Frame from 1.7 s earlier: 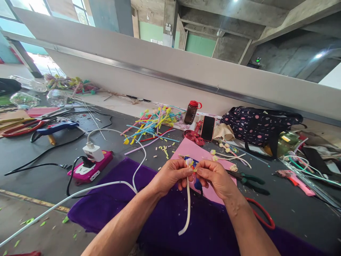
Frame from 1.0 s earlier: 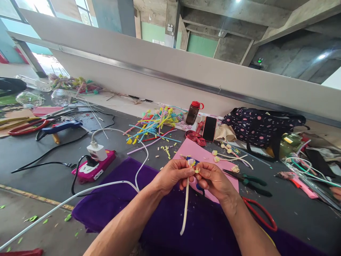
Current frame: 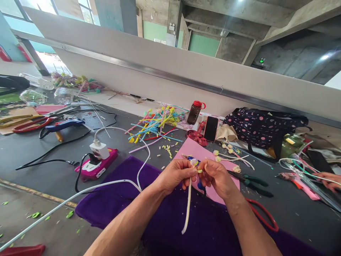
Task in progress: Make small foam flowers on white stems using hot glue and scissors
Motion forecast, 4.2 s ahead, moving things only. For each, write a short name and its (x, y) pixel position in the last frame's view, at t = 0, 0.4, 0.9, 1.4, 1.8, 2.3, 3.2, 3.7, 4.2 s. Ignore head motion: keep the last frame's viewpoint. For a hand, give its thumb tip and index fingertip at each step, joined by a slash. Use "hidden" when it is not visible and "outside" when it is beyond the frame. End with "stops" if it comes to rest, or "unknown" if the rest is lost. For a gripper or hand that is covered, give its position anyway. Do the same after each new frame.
left hand: (199, 170)/(196, 175) (201, 170)/(197, 176) (201, 171)/(197, 177) (198, 167)/(194, 173) (195, 163)/(193, 167) (195, 162)/(194, 168) (197, 163)/(196, 171) (198, 166)/(198, 174) (194, 161)/(193, 169)
right hand: (203, 166)/(199, 171) (200, 170)/(200, 175) (200, 170)/(199, 175) (199, 168)/(199, 172) (189, 180)/(191, 183) (192, 176)/(193, 178) (199, 166)/(199, 169) (198, 165)/(198, 168) (203, 166)/(210, 176)

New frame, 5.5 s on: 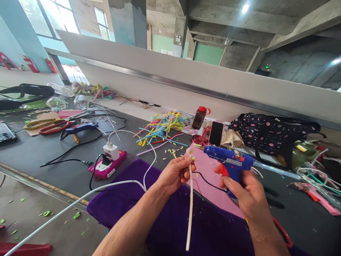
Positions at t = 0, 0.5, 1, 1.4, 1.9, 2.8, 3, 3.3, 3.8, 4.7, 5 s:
white stem with pale yellow foam flower: (192, 199) (195, 197) (192, 191) (192, 178) (188, 176) (191, 176) (193, 175) (192, 174) (192, 174) (191, 172) (188, 172)
blue hot glue gun with orange trigger: (230, 161) (226, 175) (229, 169) (222, 171) (223, 170) (221, 164) (218, 165) (218, 164) (217, 164) (215, 166) (222, 163)
left hand: (194, 160)/(194, 166) (194, 160)/(194, 166) (190, 157)/(190, 163) (191, 157)/(192, 161) (187, 153)/(189, 159) (189, 155)/(191, 156) (191, 156)/(193, 155) (190, 156)/(192, 155) (191, 157)/(192, 159) (185, 151)/(186, 154) (184, 151)/(185, 154)
right hand: (226, 178)/(222, 170) (220, 194)/(218, 181) (227, 184)/(221, 181) (221, 186)/(217, 179) (223, 186)/(216, 178) (226, 171)/(220, 173) (224, 172)/(218, 177) (226, 172)/(217, 178) (225, 172)/(216, 177) (222, 172)/(213, 181) (228, 171)/(218, 176)

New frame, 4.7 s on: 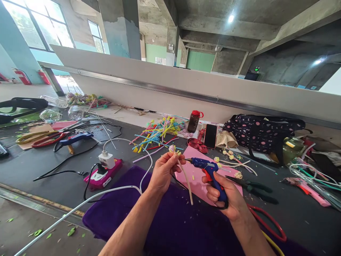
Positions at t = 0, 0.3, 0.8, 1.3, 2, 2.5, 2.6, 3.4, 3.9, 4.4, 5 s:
white stem with pale yellow foam flower: (185, 174) (182, 175) (184, 178) (183, 200) (185, 199) (184, 198) (185, 199) (183, 199) (176, 201) (172, 199) (170, 194)
blue hot glue gun with orange trigger: (208, 167) (214, 164) (216, 163) (219, 173) (215, 174) (214, 173) (214, 173) (213, 174) (215, 172) (215, 171) (215, 163)
left hand: (178, 155)/(179, 157) (177, 154)/(179, 157) (181, 156)/(182, 161) (184, 160)/(184, 168) (187, 163)/(186, 170) (187, 162)/(187, 172) (187, 163)/(187, 172) (186, 163)/(186, 171) (186, 165)/(185, 170) (184, 165)/(184, 171) (179, 164)/(177, 172)
right hand: (214, 173)/(206, 182) (220, 171)/(211, 176) (220, 171)/(215, 174) (214, 189)/(210, 182) (211, 191)/(209, 188) (209, 190)/(208, 186) (209, 190)/(208, 186) (209, 190)/(208, 186) (213, 185)/(210, 182) (213, 185)/(211, 184) (214, 172)/(212, 172)

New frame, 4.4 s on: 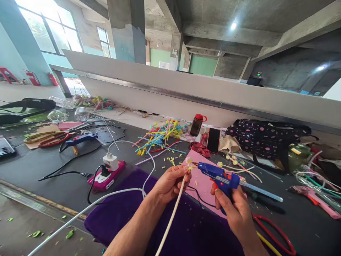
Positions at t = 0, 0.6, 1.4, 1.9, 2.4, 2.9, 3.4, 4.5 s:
white stem with pale yellow foam flower: (177, 205) (176, 199) (178, 198) (179, 204) (178, 205) (179, 204) (179, 202) (189, 217)
blue hot glue gun with orange trigger: (221, 177) (220, 169) (211, 173) (222, 169) (220, 174) (221, 175) (224, 170) (206, 173)
left hand: (189, 170)/(189, 176) (184, 169)/(183, 177) (185, 167)/(184, 174) (189, 168)/(190, 174) (190, 168)/(188, 175) (190, 168)/(189, 174) (188, 166)/(187, 173) (205, 183)/(204, 191)
right hand: (219, 191)/(216, 190) (219, 177)/(217, 177) (211, 177)/(210, 179) (226, 182)/(223, 182) (220, 188)/(220, 188) (219, 189)/(219, 183) (222, 182)/(222, 183) (210, 189)/(208, 186)

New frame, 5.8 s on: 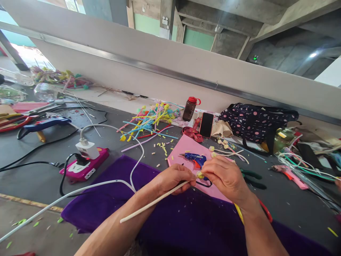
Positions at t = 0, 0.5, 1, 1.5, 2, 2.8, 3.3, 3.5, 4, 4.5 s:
left hand: (197, 177)/(195, 186) (197, 181)/(196, 188) (198, 182)/(197, 190) (198, 183)/(197, 191) (197, 181)/(196, 188) (195, 176)/(195, 183) (195, 175)/(194, 182) (195, 174)/(194, 182) (195, 176)/(195, 184) (191, 167)/(193, 174)
right hand: (205, 173)/(201, 174) (204, 173)/(204, 177) (205, 173)/(205, 178) (204, 175)/(204, 179) (204, 174)/(202, 177) (202, 183)/(196, 166) (200, 183)/(195, 168) (200, 182)/(196, 164) (201, 183)/(195, 172) (210, 173)/(208, 155)

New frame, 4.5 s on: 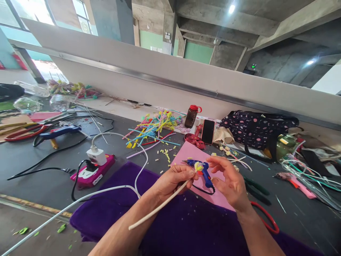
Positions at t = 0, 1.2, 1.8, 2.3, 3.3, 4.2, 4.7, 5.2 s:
white stem with pale yellow foam flower: (167, 201) (186, 205) (183, 196) (179, 193) (179, 191) (185, 197) (191, 197) (185, 199)
blue hot glue gun with orange trigger: (201, 167) (201, 167) (201, 167) (200, 167) (208, 158) (234, 164) (224, 175) (224, 175)
left hand: (195, 173)/(196, 180) (195, 174)/(190, 178) (190, 166)/(187, 173) (185, 162)/(182, 168) (185, 161)/(182, 168) (187, 162)/(186, 166) (188, 164)/(187, 166) (187, 162)/(188, 166)
right hand: (213, 179)/(210, 161) (187, 191)/(183, 195) (218, 170)/(217, 174) (208, 177)/(208, 183) (216, 168)/(214, 166) (228, 186)/(226, 173) (227, 198)/(216, 186) (224, 197)/(214, 188)

